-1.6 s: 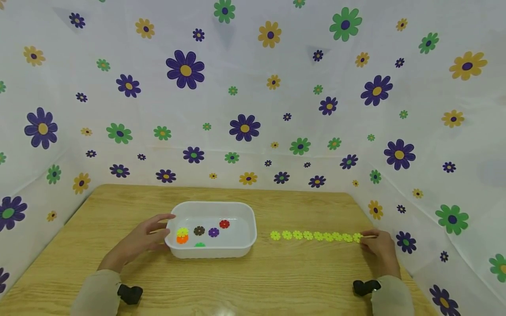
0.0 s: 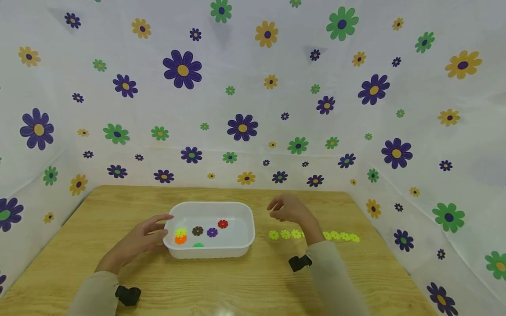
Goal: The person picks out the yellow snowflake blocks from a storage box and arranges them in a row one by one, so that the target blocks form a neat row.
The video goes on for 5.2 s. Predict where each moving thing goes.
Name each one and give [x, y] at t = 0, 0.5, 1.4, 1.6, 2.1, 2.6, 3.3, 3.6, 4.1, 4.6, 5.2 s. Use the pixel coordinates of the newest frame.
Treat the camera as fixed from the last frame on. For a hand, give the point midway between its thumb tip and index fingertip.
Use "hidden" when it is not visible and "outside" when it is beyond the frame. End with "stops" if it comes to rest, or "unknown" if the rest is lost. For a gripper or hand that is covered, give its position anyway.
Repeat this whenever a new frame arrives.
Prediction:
yellow snowflake block: [180, 233] [180, 233] [180, 233] [180, 233] [180, 233] [179, 232] [179, 233] [179, 233] [185, 228] [206, 220] [230, 220]
right hand: [271, 211] [241, 213] [201, 223] [195, 225] [185, 228] [181, 231] [181, 231] [181, 229] [187, 223] [208, 215] [232, 216]

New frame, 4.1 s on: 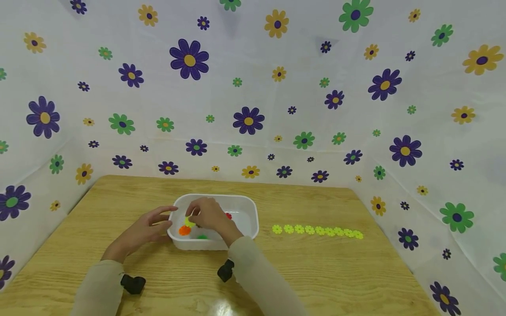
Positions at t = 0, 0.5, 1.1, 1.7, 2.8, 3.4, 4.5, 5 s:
yellow snowflake block: [190, 221] [210, 214] [235, 214] [264, 216] [309, 217] [332, 221] [362, 231] [369, 236]
right hand: [192, 216] [212, 208] [237, 210] [264, 210] [309, 212] [334, 217] [366, 226] [372, 231]

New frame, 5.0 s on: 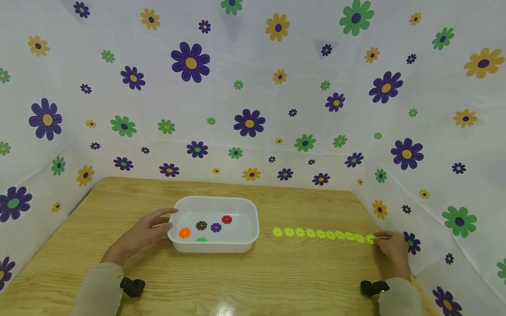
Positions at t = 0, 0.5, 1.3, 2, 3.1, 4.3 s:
right hand: [373, 234] [374, 236] [362, 222] [344, 219] [335, 218] [334, 219]

